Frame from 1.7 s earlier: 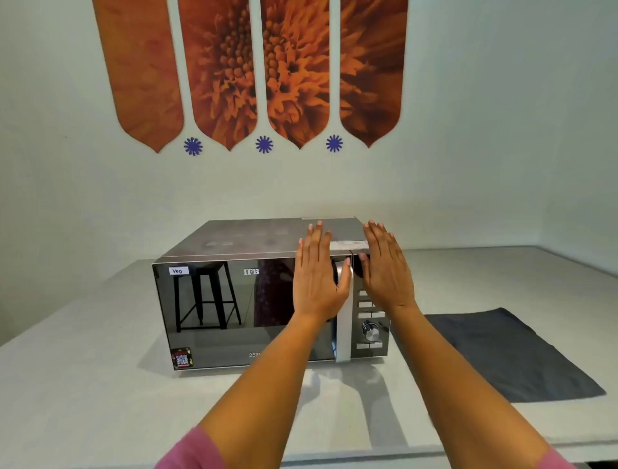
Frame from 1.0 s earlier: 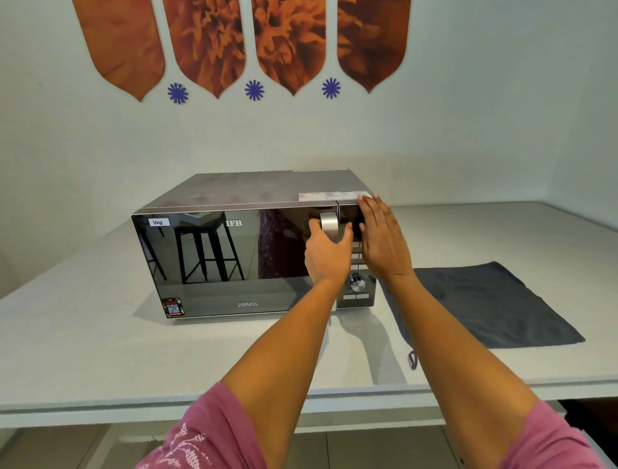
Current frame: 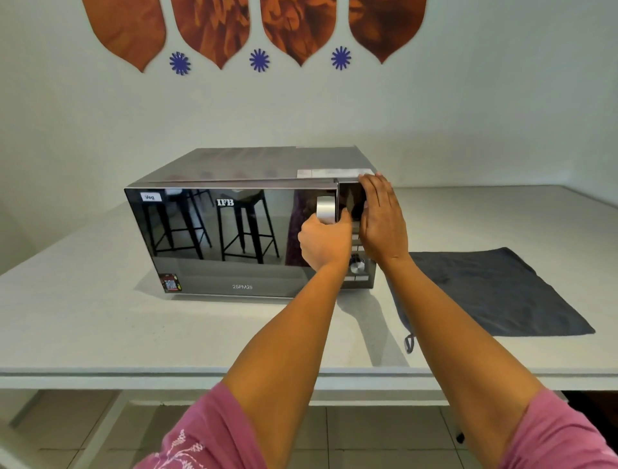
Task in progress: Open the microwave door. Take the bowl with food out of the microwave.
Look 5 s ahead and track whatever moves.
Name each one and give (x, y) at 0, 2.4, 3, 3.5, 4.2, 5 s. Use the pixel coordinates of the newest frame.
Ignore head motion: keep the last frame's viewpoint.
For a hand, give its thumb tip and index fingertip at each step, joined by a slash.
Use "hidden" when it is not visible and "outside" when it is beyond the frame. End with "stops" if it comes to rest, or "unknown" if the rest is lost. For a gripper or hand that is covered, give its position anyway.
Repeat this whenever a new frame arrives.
microwave door: (237, 244) (112, 331) (75, 328) (82, 322) (62, 320) (62, 320)
left hand: (348, 207)/(338, 228) (113, 222)/(89, 194) (96, 224)/(73, 196) (122, 223)/(90, 192) (210, 231)/(199, 234) (216, 207)/(226, 221)
right hand: (365, 205)/(366, 177) (8, 309)/outside outside (17, 311)/outside (242, 259)/(233, 261) (287, 216)/(278, 222)

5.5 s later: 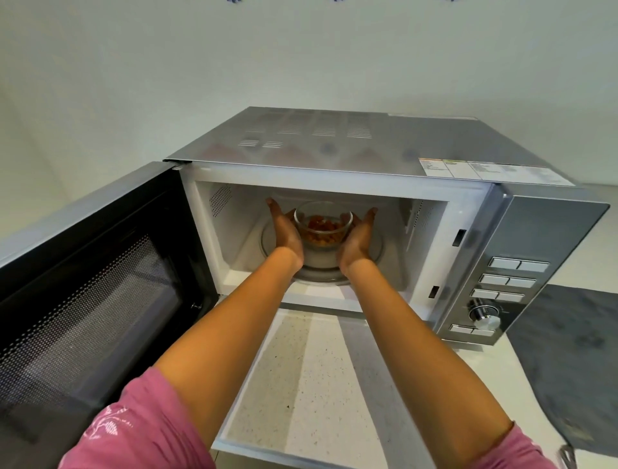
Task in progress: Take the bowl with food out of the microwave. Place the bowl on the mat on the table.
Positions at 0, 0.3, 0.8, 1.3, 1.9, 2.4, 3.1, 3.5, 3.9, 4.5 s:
glass bowl with orange food: (323, 225) (322, 225) (325, 236) (352, 276) (444, 361) (559, 394) outside outside outside outside
left hand: (268, 198)/(295, 207) (275, 198)/(297, 207) (276, 203)/(295, 218) (297, 240)/(321, 244) (389, 324)/(420, 318) (507, 340)/(529, 342) outside outside outside outside
right hand: (372, 209)/(345, 210) (366, 208)/(339, 212) (371, 216)/(343, 220) (410, 257)/(375, 255) (527, 354)/(472, 330) outside/(590, 373) outside outside outside outside

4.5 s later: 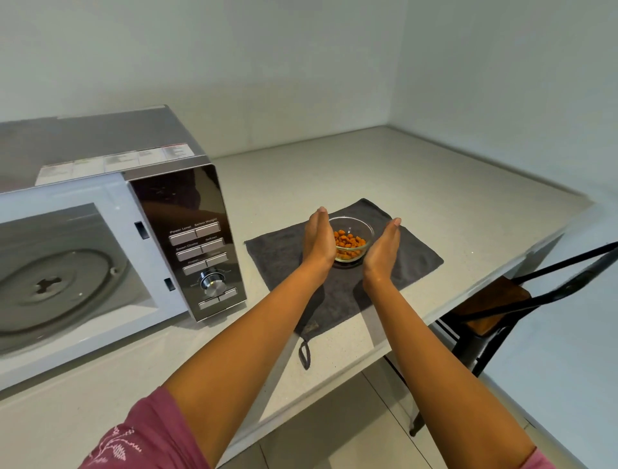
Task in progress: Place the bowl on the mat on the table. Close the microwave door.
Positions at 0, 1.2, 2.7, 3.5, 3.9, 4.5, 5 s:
left hand: (318, 209)/(319, 209) outside unknown
right hand: (396, 222)/(394, 221) (101, 256)/(100, 217) unknown

